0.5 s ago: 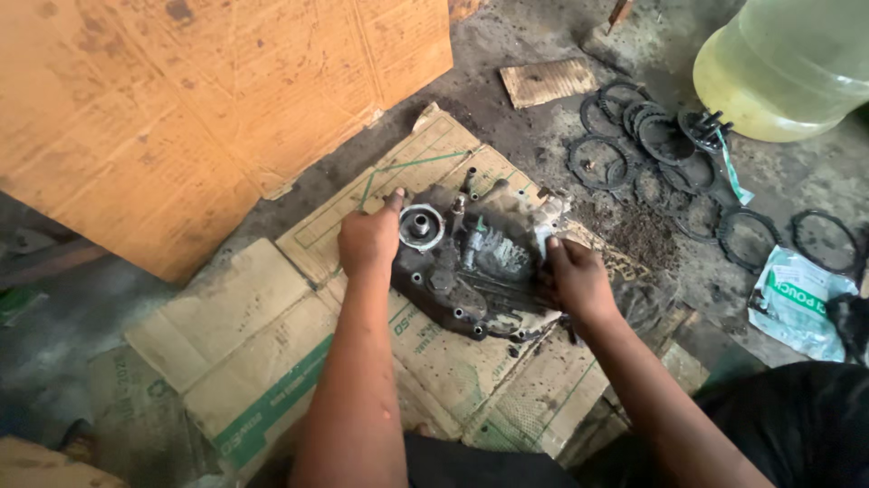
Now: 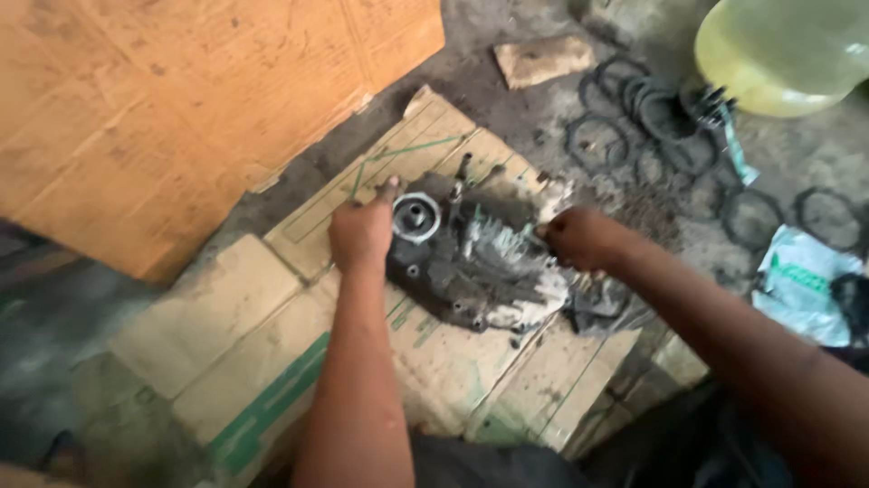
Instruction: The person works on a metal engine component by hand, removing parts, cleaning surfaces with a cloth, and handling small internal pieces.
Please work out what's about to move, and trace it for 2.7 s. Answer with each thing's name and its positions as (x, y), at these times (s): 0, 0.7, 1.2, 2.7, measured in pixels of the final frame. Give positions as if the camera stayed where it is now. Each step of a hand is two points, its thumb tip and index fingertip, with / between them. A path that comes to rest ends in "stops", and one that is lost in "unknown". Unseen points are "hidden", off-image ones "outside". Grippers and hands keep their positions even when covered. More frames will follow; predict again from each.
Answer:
thin metal scraping tool: (538, 235) (540, 229) (544, 217) (517, 271)
right hand: (538, 229)/(558, 258) (548, 227)/(557, 247) (558, 170)/(549, 191) (568, 290)/(557, 286)

